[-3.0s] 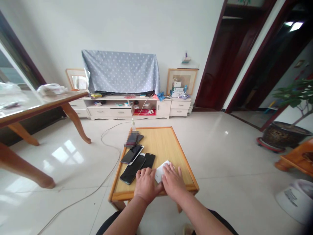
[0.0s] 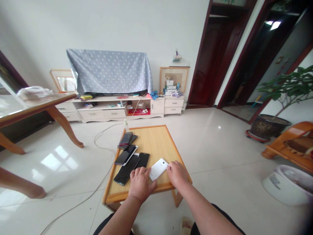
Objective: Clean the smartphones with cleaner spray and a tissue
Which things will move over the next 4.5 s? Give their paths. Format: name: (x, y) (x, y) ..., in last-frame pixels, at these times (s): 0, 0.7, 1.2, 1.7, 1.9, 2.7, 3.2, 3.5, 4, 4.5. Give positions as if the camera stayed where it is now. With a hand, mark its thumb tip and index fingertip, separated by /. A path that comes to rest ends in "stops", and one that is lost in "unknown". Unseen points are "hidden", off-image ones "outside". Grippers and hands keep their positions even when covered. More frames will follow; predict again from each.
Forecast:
white smartphone: (158, 169) (157, 169) (155, 169) (156, 168) (154, 168) (159, 165) (154, 170) (154, 169) (152, 171) (152, 171)
crumpled white tissue: (169, 167) (159, 176) (162, 167) (153, 173) (155, 168) (149, 168) (160, 166) (157, 163) (154, 162) (157, 162)
right hand: (169, 167)/(170, 170) (160, 177)/(160, 178) (163, 167)/(162, 169) (153, 177)/(151, 174) (154, 173)/(152, 169) (149, 174)/(145, 169) (159, 174)/(158, 166) (158, 170)/(155, 164) (155, 168)/(152, 163) (157, 170)/(155, 163)

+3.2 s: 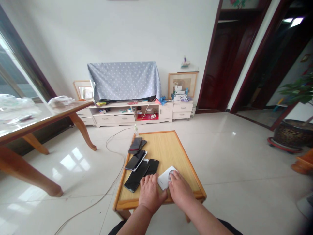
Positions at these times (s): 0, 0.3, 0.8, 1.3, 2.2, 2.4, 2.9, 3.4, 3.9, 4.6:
white smartphone: (166, 178) (165, 178) (163, 180) (164, 180) (170, 177) (170, 177) (170, 179) (173, 177) (175, 175) (173, 170)
crumpled white tissue: (171, 175) (168, 172) (165, 170) (168, 170) (177, 169) (175, 168) (173, 169) (176, 169) (179, 166) (180, 164)
right hand: (170, 183)/(169, 174) (169, 179)/(167, 172) (166, 177)/(163, 171) (168, 179)/(166, 171) (179, 171)/(176, 167) (178, 168)/(178, 170) (179, 170)/(178, 170) (182, 170)/(181, 169) (184, 167)/(182, 169) (181, 159)/(180, 162)

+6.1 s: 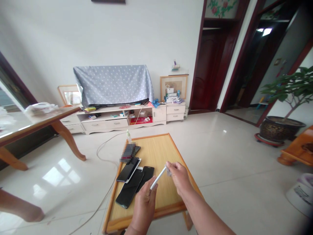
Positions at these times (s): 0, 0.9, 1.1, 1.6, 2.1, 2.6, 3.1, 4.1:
crumpled white tissue: (169, 171) (166, 172) (171, 169) (172, 175) (172, 174) (171, 175) (154, 194) (155, 196)
left hand: (157, 187)/(157, 178) (158, 186)/(158, 179) (156, 185)/(157, 180) (152, 182)/(152, 176) (153, 183)/(151, 176) (151, 181)/(159, 178) (149, 179)/(157, 177) (153, 180)/(160, 176)
right hand: (166, 163)/(169, 171) (166, 165)/(169, 173) (171, 160)/(172, 166) (170, 166)/(170, 168) (172, 166)/(168, 167) (171, 167)/(168, 168) (157, 191)/(159, 190) (158, 189)/(165, 164)

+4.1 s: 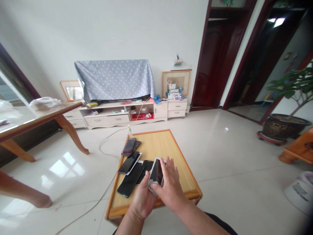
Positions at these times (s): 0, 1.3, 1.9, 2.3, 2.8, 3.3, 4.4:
crumpled white tissue: (153, 187) (168, 165) (160, 176) (162, 169) (162, 174) (153, 184) (158, 173)
left hand: (152, 172)/(159, 169) (153, 173)/(153, 171) (152, 173)/(153, 167) (153, 174)/(155, 169) (150, 173)/(152, 168) (152, 172)/(153, 168) (144, 171)/(151, 168)
right hand: (157, 180)/(164, 157) (170, 160)/(170, 161) (159, 172)/(161, 173) (163, 164)/(165, 166) (165, 169)/(166, 171) (156, 177)/(160, 181) (160, 169)/(167, 156)

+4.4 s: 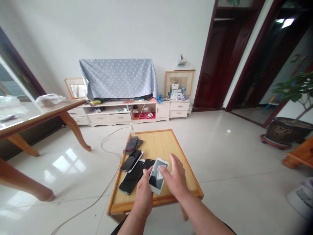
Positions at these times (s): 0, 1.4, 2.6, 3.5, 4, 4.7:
white smartphone: (158, 176) (160, 182) (167, 179) (168, 183) (167, 184) (165, 188)
crumpled white tissue: (161, 172) (163, 171) (171, 168) (172, 174) (171, 176) (171, 184)
left hand: (147, 170)/(154, 166) (150, 172)/(158, 170) (165, 190)/(162, 174) (170, 192)/(166, 178) (171, 194)/(164, 179) (163, 201)/(155, 188)
right hand: (162, 168)/(169, 155) (162, 166)/(167, 169) (175, 162)/(174, 167) (171, 175)/(171, 174) (171, 181)/(170, 186) (173, 180)/(172, 179)

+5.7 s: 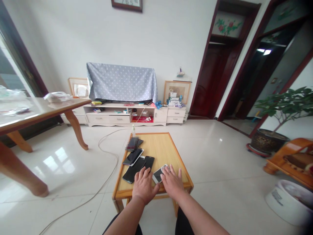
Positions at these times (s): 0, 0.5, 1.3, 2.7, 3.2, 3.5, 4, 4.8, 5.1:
white smartphone: (160, 174) (160, 174) (160, 173) (165, 173) (166, 173) (166, 173) (166, 171) stops
crumpled white tissue: (164, 170) (159, 174) (153, 177) (165, 177) (169, 176) (168, 176) (170, 171) (162, 170) (163, 171)
right hand: (162, 176)/(161, 169) (157, 180)/(156, 175) (153, 179)/(152, 173) (165, 182)/(161, 176) (169, 180)/(166, 174) (166, 182)/(163, 175) (169, 178)/(165, 174) (159, 176)/(156, 175) (162, 175)/(159, 170)

